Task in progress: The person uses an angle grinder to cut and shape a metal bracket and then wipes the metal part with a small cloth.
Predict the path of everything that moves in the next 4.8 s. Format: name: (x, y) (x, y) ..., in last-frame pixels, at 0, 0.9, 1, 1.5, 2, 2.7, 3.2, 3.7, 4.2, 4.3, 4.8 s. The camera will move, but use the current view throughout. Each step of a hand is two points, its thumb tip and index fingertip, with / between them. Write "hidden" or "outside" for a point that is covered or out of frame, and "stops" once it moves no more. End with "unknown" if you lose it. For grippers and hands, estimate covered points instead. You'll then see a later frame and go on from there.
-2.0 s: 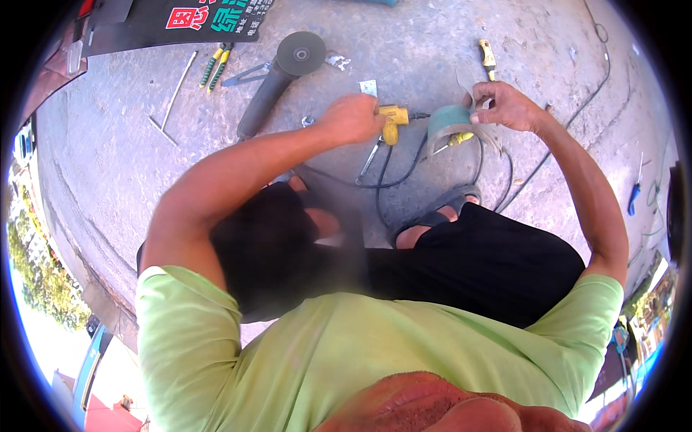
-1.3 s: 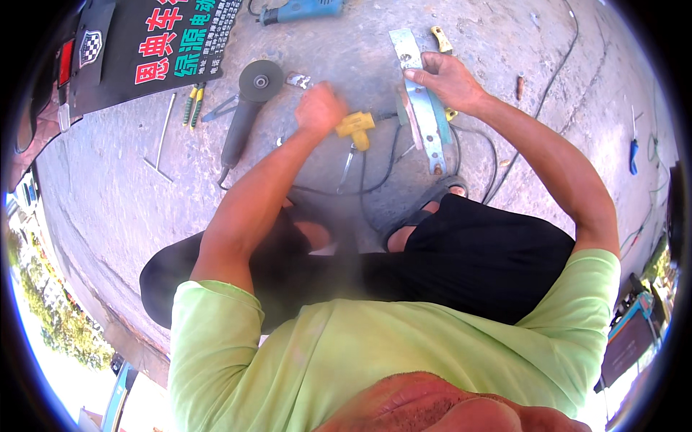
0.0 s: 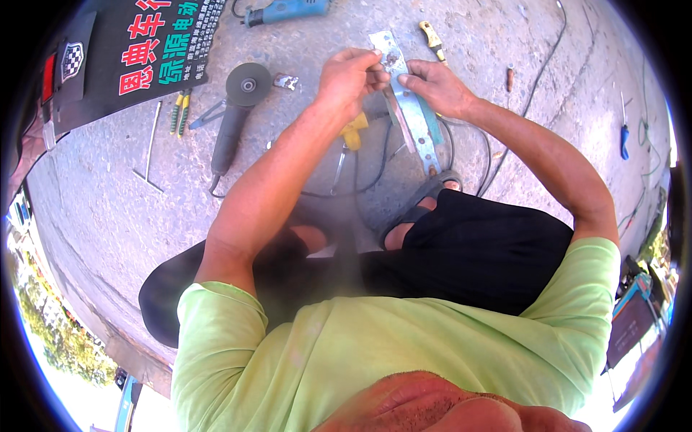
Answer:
dark grey angle grinder: (236, 114) (236, 114) (236, 114) (237, 115) (235, 111) (276, 98) (282, 102) stops
small silver metal plate: (382, 57) (355, 73) (354, 77) (353, 99) stops
left hand: (376, 53)/(375, 57) (349, 80)/(346, 83) (335, 114)/(329, 116) (242, 134)/(224, 119) (244, 120)/(248, 116) (280, 129)/(256, 95) (285, 135)/(261, 103) (286, 138)/(262, 106) stops
right hand: (401, 80)/(396, 77) (396, 74)/(394, 79) (395, 75)/(392, 80) (385, 76)/(384, 84) (377, 81)/(377, 85) (367, 87)/(370, 90) stops

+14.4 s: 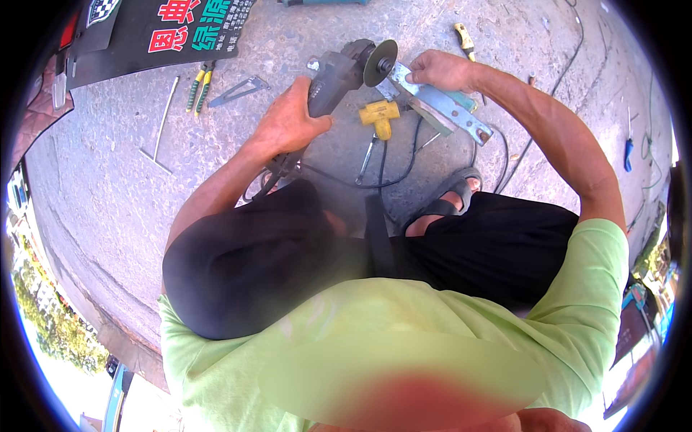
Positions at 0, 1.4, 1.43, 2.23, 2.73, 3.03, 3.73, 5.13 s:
dark grey angle grinder: (331, 83) (332, 85) (332, 85) (332, 86) (312, 76) (327, 76) (306, 76) (309, 84)
curved green and silver metal bracket: (441, 103) (438, 106) (438, 106) (439, 107) (485, 101) (466, 109) (485, 99) (491, 81)
small silver metal plate: (386, 91) (386, 91) (386, 91) (386, 91) (386, 91) (386, 91) (386, 91) (361, 51)
left hand: (328, 119)/(307, 91) (329, 121)/(308, 95) (329, 121)/(308, 96) (331, 123)/(310, 96) (319, 104)/(295, 83) (330, 100)/(316, 85) (310, 98)/(299, 89) (314, 107)/(294, 92)
right hand: (410, 80)/(415, 84) (409, 83)/(416, 88) (408, 83)/(416, 88) (413, 84)/(422, 86) (459, 71)/(468, 70) (461, 74)/(467, 77) (440, 61)/(455, 58) (366, 50)/(378, 50)

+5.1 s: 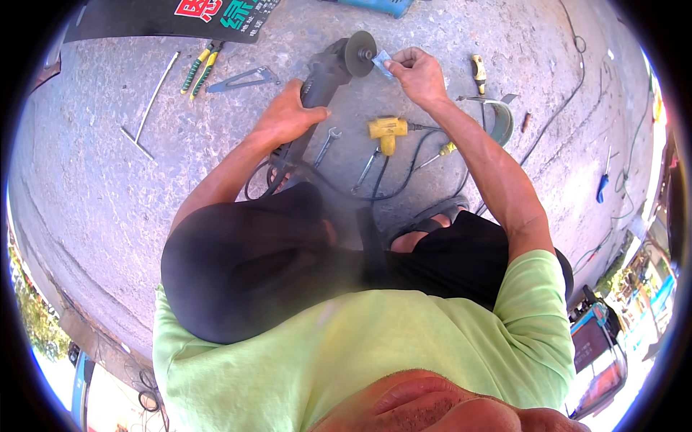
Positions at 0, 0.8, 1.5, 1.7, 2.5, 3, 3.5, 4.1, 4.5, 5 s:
small silver metal plate: (383, 64) (377, 65) (384, 64) (384, 65) (380, 68) (396, 69) (384, 73) (383, 67) stops
right hand: (385, 63)/(395, 64) (384, 69)/(393, 66) (389, 64)/(397, 65) (387, 65)/(397, 65) (385, 70)/(395, 69) (391, 74)/(405, 70) (391, 76)/(396, 70) (389, 69)/(392, 67) (388, 70)/(394, 68) (386, 75)/(392, 71)

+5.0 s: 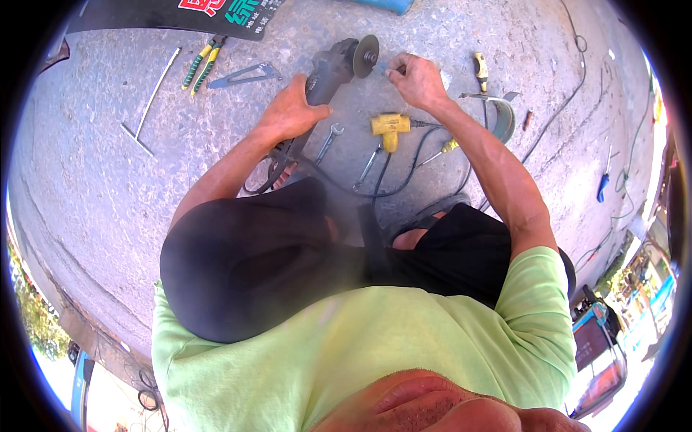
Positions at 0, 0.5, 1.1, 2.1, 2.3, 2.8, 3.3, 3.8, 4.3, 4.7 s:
small silver metal plate: (382, 67) (385, 67) (387, 67) (387, 67) (386, 68) (396, 61) (394, 49) stops
right hand: (388, 72)/(395, 68) (392, 70)/(398, 66) (390, 71)/(398, 69) (392, 67)/(396, 69) (391, 68)/(393, 70) (398, 62)/(399, 65) (393, 57)/(399, 59) stops

